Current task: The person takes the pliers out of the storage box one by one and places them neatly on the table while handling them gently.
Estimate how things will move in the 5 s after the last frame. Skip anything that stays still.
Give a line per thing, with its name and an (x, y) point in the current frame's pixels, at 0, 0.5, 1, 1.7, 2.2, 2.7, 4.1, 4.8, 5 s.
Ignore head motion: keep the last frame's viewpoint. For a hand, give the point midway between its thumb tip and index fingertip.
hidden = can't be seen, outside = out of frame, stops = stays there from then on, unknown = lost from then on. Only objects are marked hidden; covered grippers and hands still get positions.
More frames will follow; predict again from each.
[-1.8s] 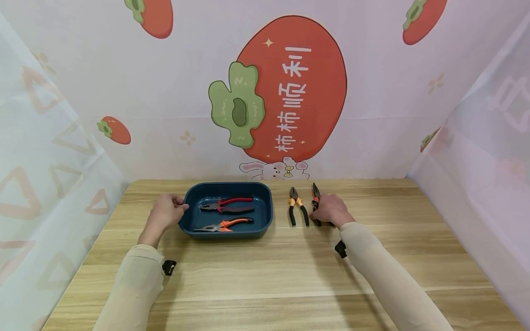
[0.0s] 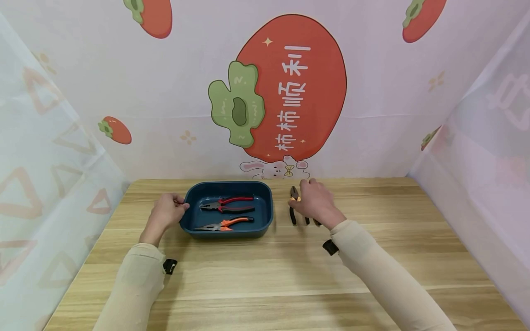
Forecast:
right hand: (292, 200) (278, 197) (263, 198) (246, 200) (238, 203) (233, 203) (224, 206) (227, 207) (229, 208)

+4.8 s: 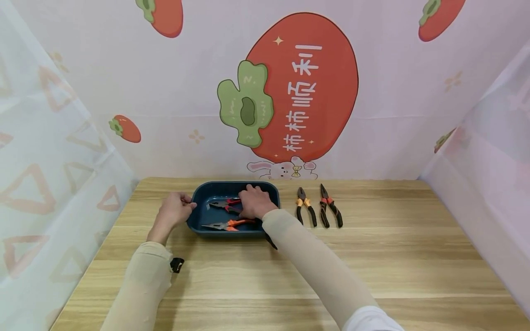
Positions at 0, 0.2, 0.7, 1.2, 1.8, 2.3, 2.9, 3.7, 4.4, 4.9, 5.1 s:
red and black combination pliers: (233, 204) (233, 204) (237, 205) (237, 205) (237, 205) (237, 204) (237, 203) (235, 198) (232, 194) (237, 191) (241, 190)
right hand: (234, 207) (236, 208) (240, 208) (236, 206) (237, 206) (237, 207) (239, 208) (235, 202) (234, 199) (238, 197) (241, 197)

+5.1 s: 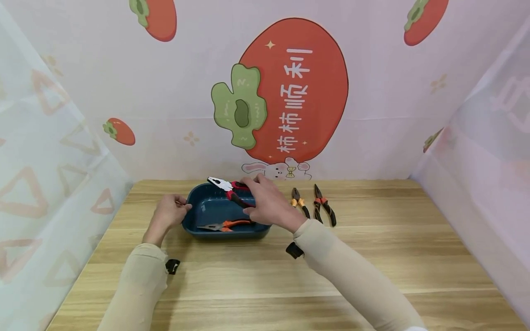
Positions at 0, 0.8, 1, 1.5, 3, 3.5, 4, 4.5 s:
red and black combination pliers: (235, 190) (259, 187) (267, 187) (283, 185) (322, 188) (331, 190) (339, 192) (345, 194)
right hand: (236, 197) (260, 194) (268, 194) (284, 193) (321, 195) (330, 197) (338, 199) (342, 202)

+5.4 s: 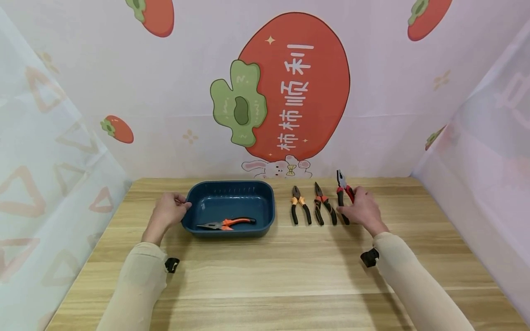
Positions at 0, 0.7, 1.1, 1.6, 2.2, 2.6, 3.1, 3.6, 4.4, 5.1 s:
right hand: (343, 201) (346, 205) (345, 205) (342, 211) (341, 212) (340, 213) (340, 210) (328, 204) (302, 204) (277, 201)

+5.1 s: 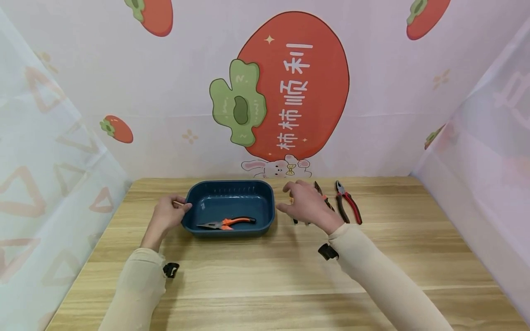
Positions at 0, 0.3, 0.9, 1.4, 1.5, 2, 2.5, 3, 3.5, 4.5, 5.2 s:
orange and black needle-nose pliers: (227, 223) (227, 223) (227, 223) (227, 223) (227, 223) (227, 223) (227, 224) (230, 221) (232, 220) (232, 221) (235, 206)
right hand: (276, 200) (263, 200) (243, 204) (233, 214) (232, 215) (228, 220) (229, 223) (233, 224) (231, 224) (231, 224) (234, 210)

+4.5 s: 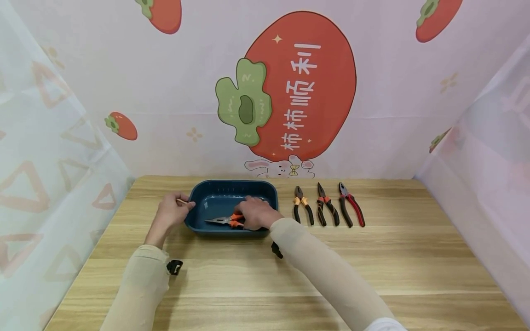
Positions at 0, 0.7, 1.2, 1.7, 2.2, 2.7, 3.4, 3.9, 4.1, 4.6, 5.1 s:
orange and black needle-nose pliers: (235, 221) (239, 205) (247, 198) (262, 195) (279, 192) (296, 192) (312, 192) (323, 192) (328, 193) (341, 192) (352, 192)
right hand: (234, 223) (237, 210) (247, 203) (262, 200) (279, 198) (295, 199) (312, 199) (323, 199) (328, 200) (340, 199) (350, 198)

